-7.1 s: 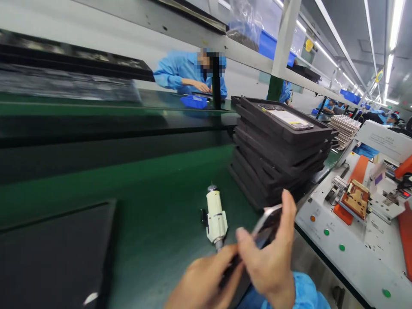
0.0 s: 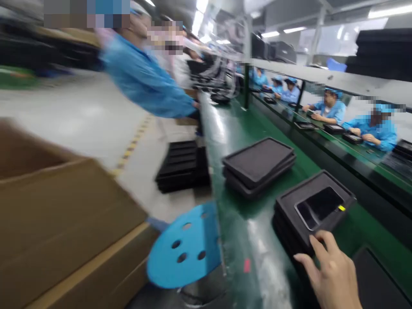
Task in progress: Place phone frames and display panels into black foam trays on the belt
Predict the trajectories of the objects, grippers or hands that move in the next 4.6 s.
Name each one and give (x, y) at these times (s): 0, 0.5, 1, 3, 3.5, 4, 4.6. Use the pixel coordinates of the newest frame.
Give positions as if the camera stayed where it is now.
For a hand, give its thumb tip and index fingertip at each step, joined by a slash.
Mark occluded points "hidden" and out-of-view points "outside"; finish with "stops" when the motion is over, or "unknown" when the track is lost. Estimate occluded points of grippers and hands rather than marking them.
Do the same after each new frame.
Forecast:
right hand: (308, 253)/(313, 239) outside outside outside outside unknown

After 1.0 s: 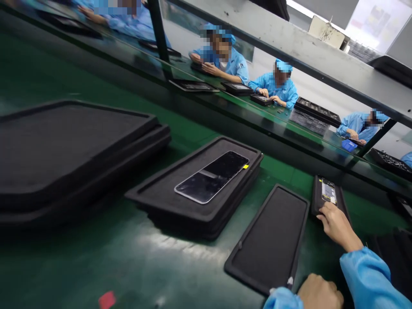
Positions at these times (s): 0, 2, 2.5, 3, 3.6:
black foam tray: (328, 199) outside outside outside outside
phone frame with display: (328, 192) hidden hidden (325, 262) (331, 278)
right hand: (320, 213)/(318, 216) (349, 280)/(350, 273) (353, 302)/(358, 285) outside/(365, 287) outside/(369, 307)

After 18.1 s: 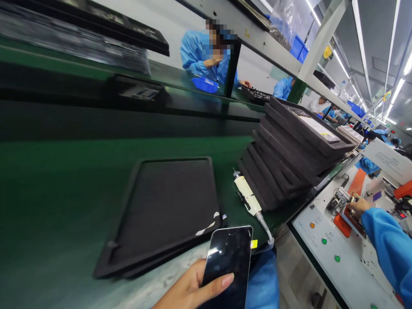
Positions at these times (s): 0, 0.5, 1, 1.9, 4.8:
black foam tray with white tape: (167, 210) (167, 210) (167, 210) (167, 210) outside
phone frame with display: (353, 215) (308, 221) (208, 235) (178, 202) outside
phone frame with display: hidden (222, 278) (221, 298) (281, 251) hidden

